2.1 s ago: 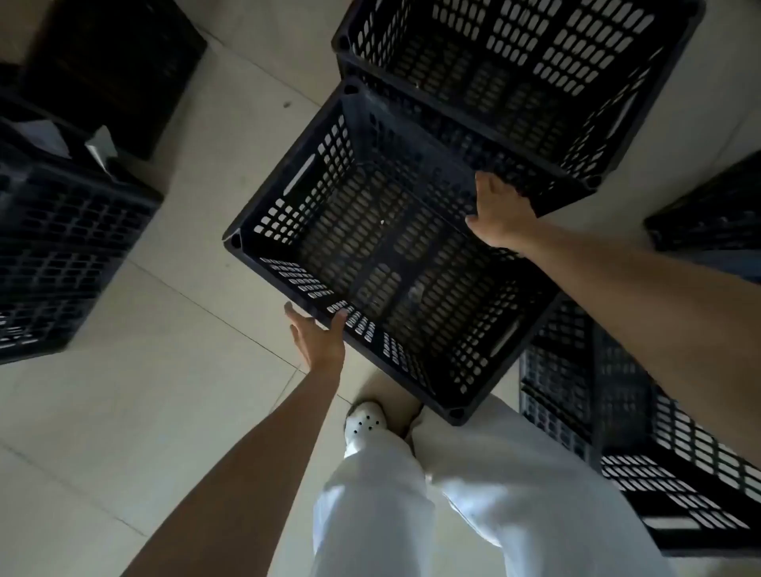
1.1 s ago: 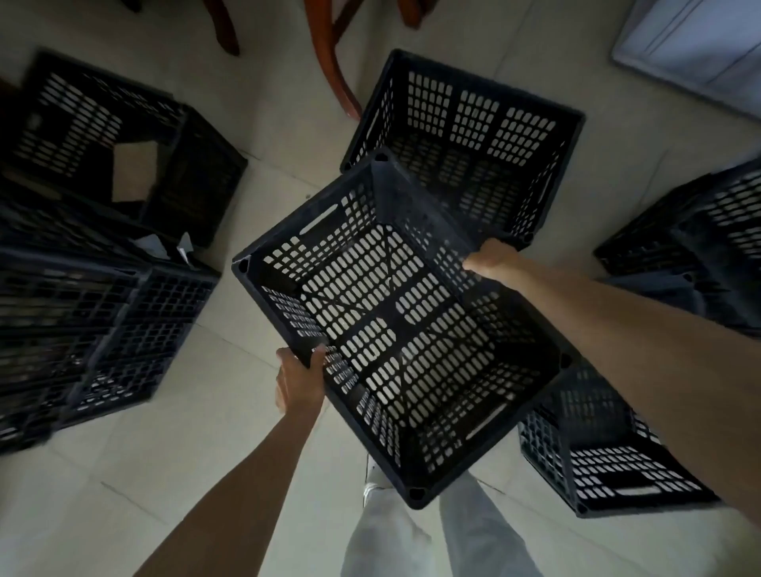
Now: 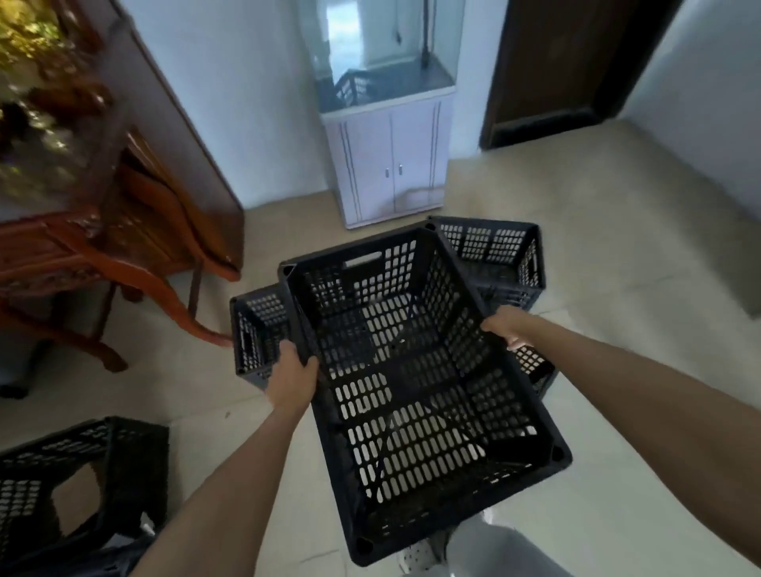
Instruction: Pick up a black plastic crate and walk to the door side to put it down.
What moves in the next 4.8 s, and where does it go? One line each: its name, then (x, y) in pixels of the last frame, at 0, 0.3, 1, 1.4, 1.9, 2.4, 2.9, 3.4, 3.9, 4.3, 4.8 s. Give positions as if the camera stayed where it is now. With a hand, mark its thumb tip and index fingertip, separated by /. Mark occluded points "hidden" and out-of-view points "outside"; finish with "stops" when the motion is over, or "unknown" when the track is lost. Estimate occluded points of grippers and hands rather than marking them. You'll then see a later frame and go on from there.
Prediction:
black plastic crate: (410, 381) (533, 362) outside outside outside outside outside (760, 76) (730, 128) (707, 151) (701, 154)
left hand: (311, 360)/(298, 358) (428, 301)/(416, 300) (657, 200)/(640, 201) (700, 142)/(687, 139) (741, 84)/(731, 78) outside (756, 27)/(743, 26) (735, 58)/(708, 64) (698, 118)/(686, 119) (679, 143)/(668, 144) (678, 144)/(666, 149)
right hand: (480, 331)/(488, 335) (625, 317)/(636, 321) outside outside outside outside outside outside outside (760, 127)/(759, 133) (749, 129)/(749, 134)

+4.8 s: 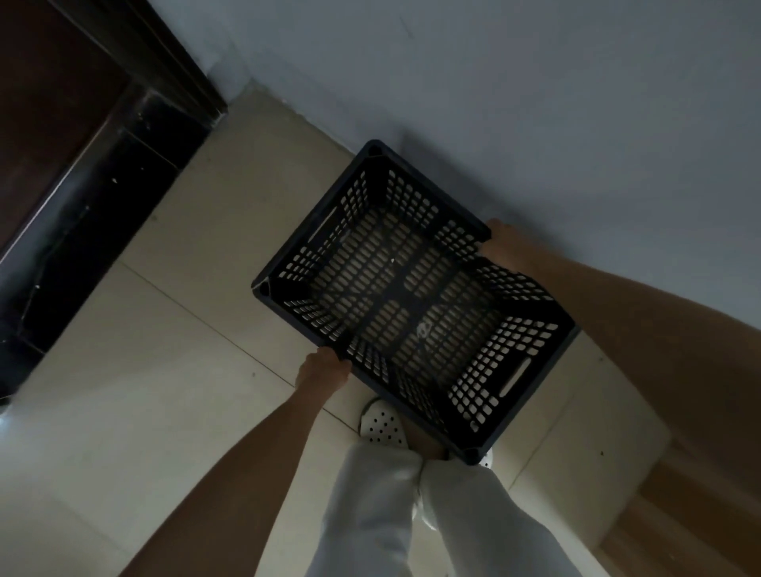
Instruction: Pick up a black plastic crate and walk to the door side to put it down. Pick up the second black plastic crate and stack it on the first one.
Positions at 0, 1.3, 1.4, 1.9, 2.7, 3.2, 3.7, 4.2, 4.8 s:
black plastic crate: (413, 300) (430, 323) stops

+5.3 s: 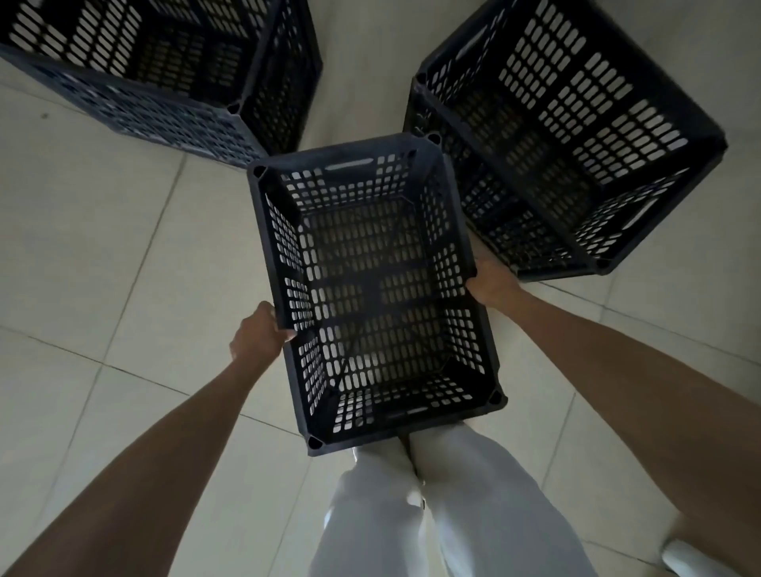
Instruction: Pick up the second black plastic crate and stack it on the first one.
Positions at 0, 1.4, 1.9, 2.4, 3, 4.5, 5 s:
black plastic crate: (375, 295) (758, 153) outside outside outside outside outside

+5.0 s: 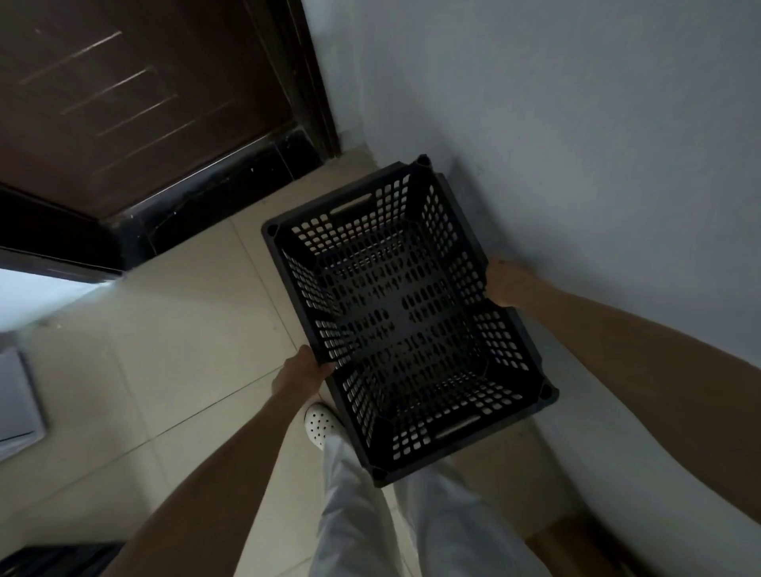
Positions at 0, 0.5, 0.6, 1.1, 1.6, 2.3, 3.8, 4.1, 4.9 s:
black plastic crate: (404, 321) (406, 326) (404, 327) (400, 313) (397, 304) (395, 310) (396, 317) (405, 314) (399, 315)
left hand: (331, 362)/(313, 362) (329, 370)/(312, 366) (334, 375)/(306, 348) (439, 434)/(430, 394) (443, 475)/(457, 428) (429, 452)/(436, 412) (327, 224)/(331, 194) (336, 219)/(340, 195) (328, 228)/(328, 195)
right hand: (492, 282)/(494, 276) (492, 294)/(499, 274) (479, 306)/(499, 270) (465, 409)/(469, 385) (483, 417)/(481, 406) (479, 413)/(480, 398) (342, 218)/(344, 192) (353, 218)/(357, 197) (349, 221)/(344, 189)

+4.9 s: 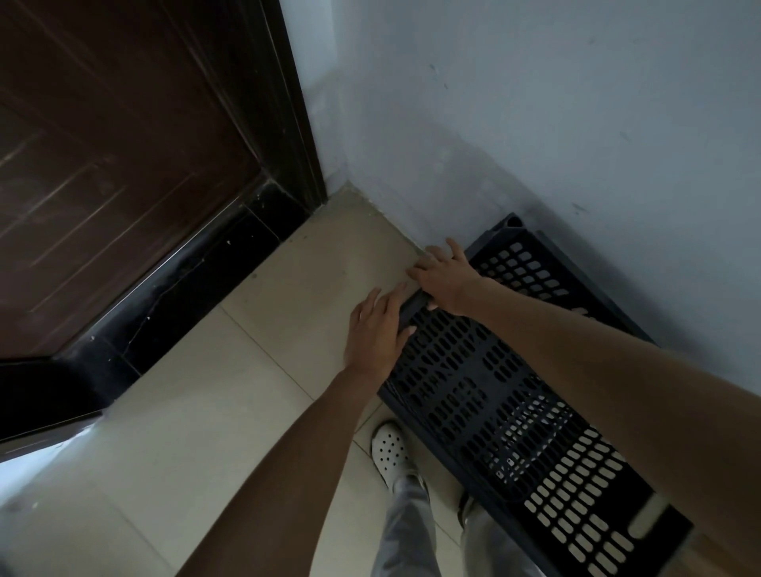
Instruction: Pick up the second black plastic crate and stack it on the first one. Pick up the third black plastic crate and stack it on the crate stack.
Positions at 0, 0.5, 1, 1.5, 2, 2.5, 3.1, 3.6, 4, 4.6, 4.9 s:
black plastic crate: (523, 399) (533, 406) (507, 397) stops
left hand: (414, 324)/(399, 281) (377, 376)/(356, 326) outside outside unknown
right hand: (429, 303)/(406, 264) (435, 349)/(412, 295) outside outside unknown

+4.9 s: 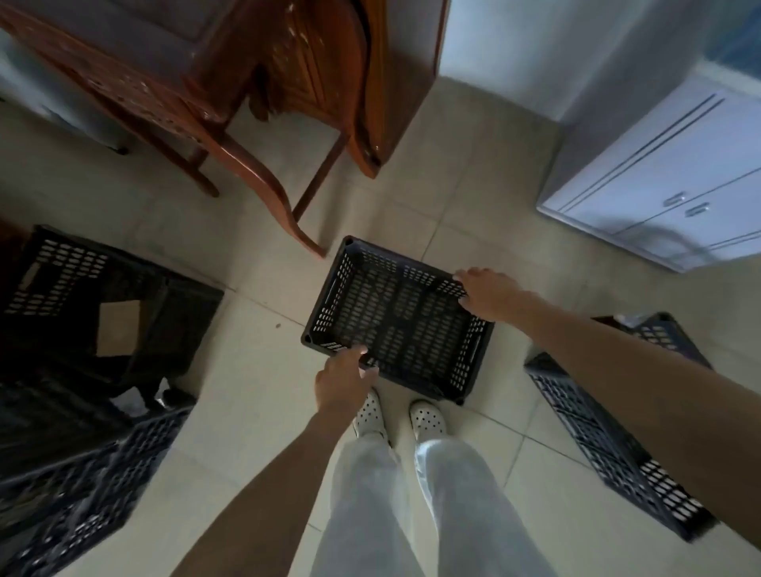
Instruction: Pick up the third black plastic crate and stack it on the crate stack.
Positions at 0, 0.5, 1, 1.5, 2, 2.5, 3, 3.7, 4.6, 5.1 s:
black plastic crate: (401, 319) (401, 319) (401, 321) (413, 325) (485, 350) (610, 427) outside outside outside outside
left hand: (375, 365)/(364, 347) (377, 376)/(367, 374) (387, 363)/(369, 376) (381, 356)/(357, 366) (435, 300)/(401, 295) (637, 319)/(592, 301) outside outside outside outside
right hand: (463, 294)/(457, 271) (433, 289)/(433, 272) (422, 277)/(427, 263) (460, 280)/(469, 275) (600, 328)/(601, 345) outside outside outside outside unknown

